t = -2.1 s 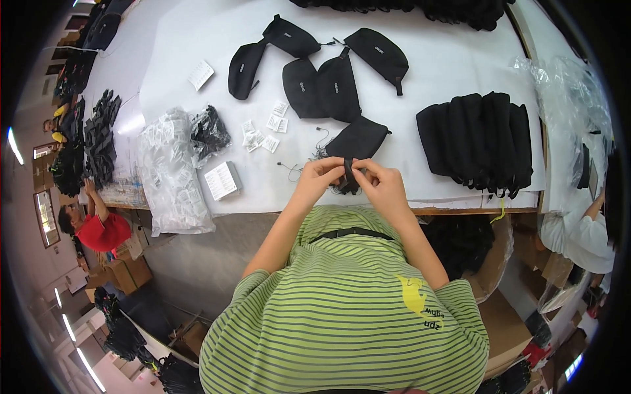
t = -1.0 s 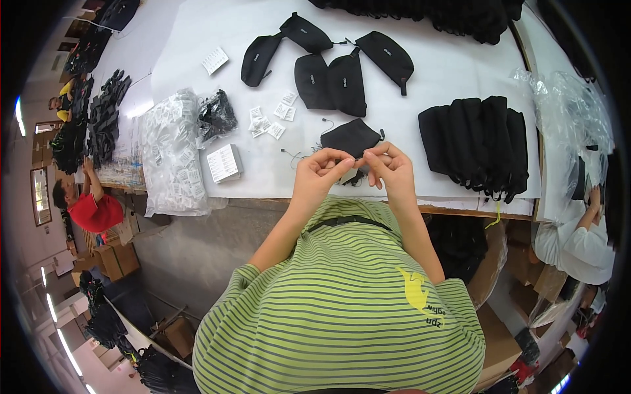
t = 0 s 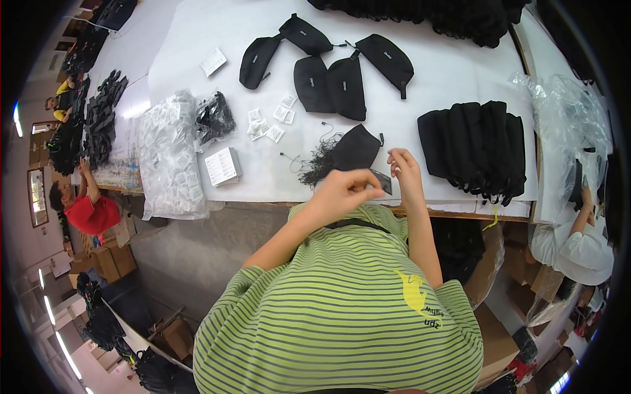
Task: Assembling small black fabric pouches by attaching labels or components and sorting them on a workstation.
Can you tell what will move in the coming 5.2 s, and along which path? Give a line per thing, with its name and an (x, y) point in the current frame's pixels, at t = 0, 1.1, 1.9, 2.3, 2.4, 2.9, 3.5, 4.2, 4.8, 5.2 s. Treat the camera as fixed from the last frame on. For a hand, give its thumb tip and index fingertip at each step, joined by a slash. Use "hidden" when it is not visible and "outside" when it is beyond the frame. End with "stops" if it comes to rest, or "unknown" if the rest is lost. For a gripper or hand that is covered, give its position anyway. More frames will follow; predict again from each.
black zip pouch: (355, 149) (359, 166) (330, 210) (342, 219) (343, 221) (339, 228) (333, 229) (337, 192) (334, 191) (343, 175)
black card hang tag: (382, 182) (390, 216) (427, 194) (440, 138) (427, 132) (414, 130) (406, 125) hidden hidden hidden
small white sachet: hidden hidden hidden hidden hidden hidden hidden (269, 143) (274, 134) (337, 157)
black tag string: hidden hidden (397, 182) (409, 179) (413, 180) (405, 178) (398, 170) hidden hidden hidden
left hand: (378, 191)/(373, 190) (346, 176)/(355, 169) (320, 215)/(321, 210) (333, 234)/(328, 221) (338, 240)/(332, 228) (338, 244)/(330, 233) (333, 242)/(328, 226) (340, 202)/(338, 189) (279, 137)/(271, 125) (327, 148)/(325, 136)
right hand: (391, 154)/(383, 158) (374, 162)/(376, 156) (415, 209)/(419, 183) (446, 144)/(436, 144) (432, 133)/(417, 134) (422, 128)/(413, 138) (415, 122)/(407, 134) (359, 172)/(362, 164) (362, 203)/(364, 188) (367, 183)/(368, 173)

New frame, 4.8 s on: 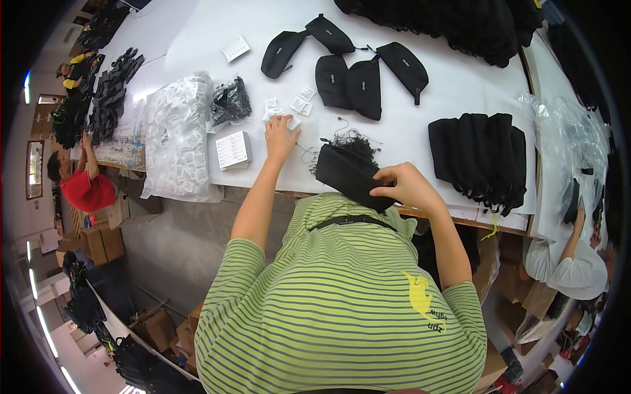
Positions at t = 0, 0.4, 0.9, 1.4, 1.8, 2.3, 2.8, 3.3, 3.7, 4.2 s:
black zip pouch: (352, 176) (365, 159) (342, 134) (351, 148) (377, 174) (359, 164) (345, 146) (346, 147) (354, 148) (363, 180)
small white sachet: (291, 123) (364, 137) hidden hidden hidden hidden hidden hidden hidden hidden
left hand: (293, 129)/(287, 116) (347, 136)/(346, 124) (326, 131)/(343, 127) (346, 136)/(350, 132) (376, 154)/(376, 154) (353, 133)/(367, 140) (336, 117)/(352, 128) (339, 119)/(353, 129) (334, 128)/(347, 131) (333, 166)/(336, 145)
right hand: (375, 195)/(376, 182) (382, 174)/(384, 165) (389, 149)/(388, 143) (418, 149)/(400, 147) (415, 138)/(420, 132) (387, 164)/(392, 159) (362, 200)/(369, 194) (360, 209)/(365, 201) (373, 187)/(357, 162) (399, 181)/(400, 158)

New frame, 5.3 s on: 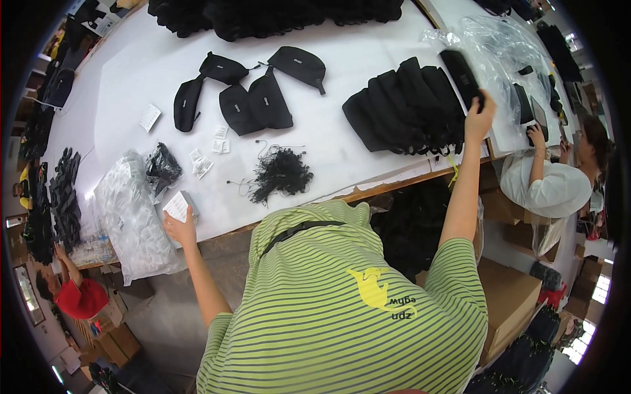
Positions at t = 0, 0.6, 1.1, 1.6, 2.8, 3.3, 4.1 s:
black zip pouch: (461, 79) (452, 90) stops
black card hang tag: (177, 206) (175, 204) (231, 202) (232, 201) (279, 188) (292, 192) (309, 145)
black tag string: hidden (306, 144) (291, 137) (281, 144) (284, 166) (288, 165) (324, 140)
left hand: (189, 206)/(167, 210) (178, 207)/(176, 206) (236, 203)/(221, 202) (238, 203)/(223, 194) (284, 191)/(279, 169) (283, 173)/(285, 165) (278, 85)/(268, 79)
right hand: (474, 102)/(478, 93) (316, 144)/(315, 141) (295, 128)/(299, 127) (272, 124)/(275, 111) (289, 173)/(281, 157) (293, 165)/(293, 171) (330, 137)/(326, 142)

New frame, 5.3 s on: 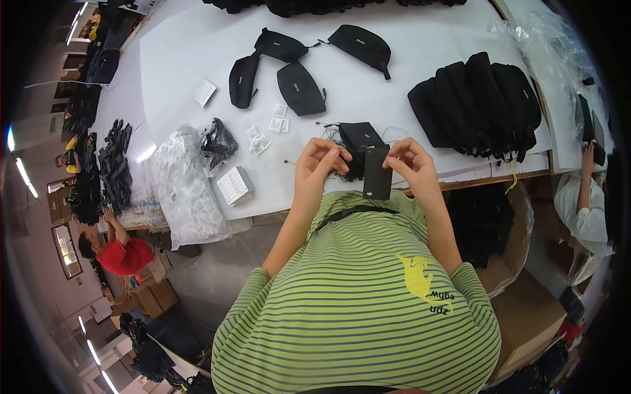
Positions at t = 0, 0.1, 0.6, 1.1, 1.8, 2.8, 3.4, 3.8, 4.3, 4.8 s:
black zip pouch: (362, 141) (363, 146) (357, 156) (357, 156) (357, 156) (370, 154) (359, 177) (346, 178) (335, 219) (348, 220)
black card hang tag: (378, 173) (382, 179) (369, 187) (362, 189) (367, 181) (420, 205) (405, 197) (395, 193) (449, 136) (423, 106)
black tag string: (370, 154) (368, 157) (363, 161) (354, 170) (359, 166) hidden hidden hidden (401, 164) (408, 160)
left hand: (337, 148)/(339, 147) (341, 152)/(344, 152) (341, 155)/(344, 153) (347, 165)/(348, 163) (355, 170)/(352, 170) (366, 173)/(366, 159) (354, 184)/(355, 177) (332, 187)/(325, 181) (330, 225)/(330, 216) (343, 219)/(345, 206)
right hand: (388, 159)/(391, 154) (390, 164)/(392, 160) (382, 174)/(384, 167) (360, 181)/(364, 173) (365, 165)/(365, 162) (391, 155)/(387, 149) (383, 169)/(378, 162) (383, 190)/(385, 183) (472, 149)/(437, 137) (424, 109)/(423, 139)

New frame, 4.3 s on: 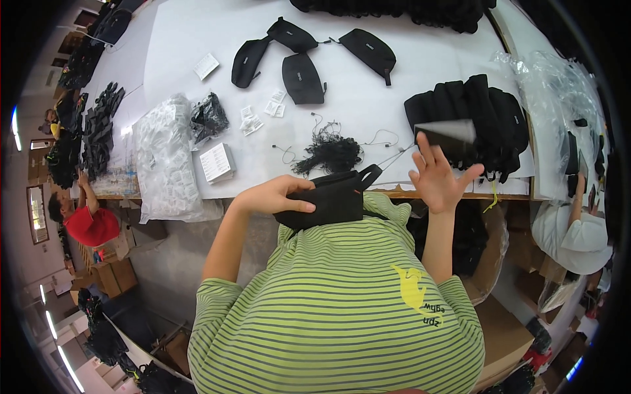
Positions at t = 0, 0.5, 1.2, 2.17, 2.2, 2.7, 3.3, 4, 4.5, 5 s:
black zip pouch: (323, 200) (339, 200) (353, 193) (352, 154) (352, 155) (348, 139) (327, 126) (301, 116) (340, 150) (351, 166)
black card hang tag: (445, 137) (424, 106) hidden hidden hidden hidden hidden hidden hidden hidden
left hand: (315, 208)/(315, 201) (332, 200)/(333, 190) (345, 192)/(348, 184) (337, 136)/(339, 124) (339, 141)/(343, 128) (349, 149)/(337, 138) (326, 131)/(286, 97) (283, 106)/(286, 94) (334, 130)/(332, 115) (349, 147)/(350, 130)
right hand: (465, 152)/(433, 137) (424, 110)/(419, 137) (372, 194)/(376, 185) (372, 166)/(374, 158) (371, 165)/(373, 157) (367, 156)/(367, 149) (362, 151)/(364, 141) (366, 154)/(363, 143) (380, 134)/(383, 115) (392, 116)/(394, 105)

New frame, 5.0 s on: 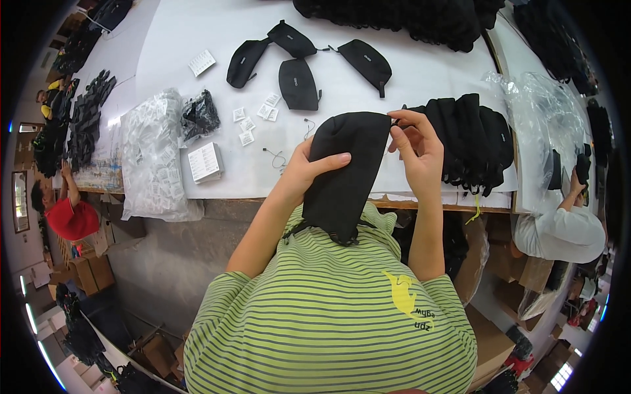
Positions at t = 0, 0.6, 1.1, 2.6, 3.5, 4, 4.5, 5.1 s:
black zip pouch: (345, 174) (311, 139) (342, 155) (500, 132) stops
black card hang tag: hidden hidden hidden (202, 159) (205, 148) (293, 150) (311, 158) (314, 189)
black tag string: hidden hidden hidden (374, 149) (364, 145) (338, 135) (332, 142) (326, 160)
left hand: (347, 156)/(347, 140) (299, 118)/(310, 116) (306, 141)/(313, 141) (209, 160)/(189, 158) (207, 153)/(201, 145) (309, 156)/(303, 140) (322, 157)/(315, 155) (321, 158)/(322, 161)
right hand: (390, 129)/(393, 119) (354, 199)/(351, 192) (364, 176)/(353, 145) (399, 150)/(401, 146) (375, 144)/(378, 144) (345, 129)/(350, 108) (334, 150)/(340, 127) (332, 162)/(334, 159)

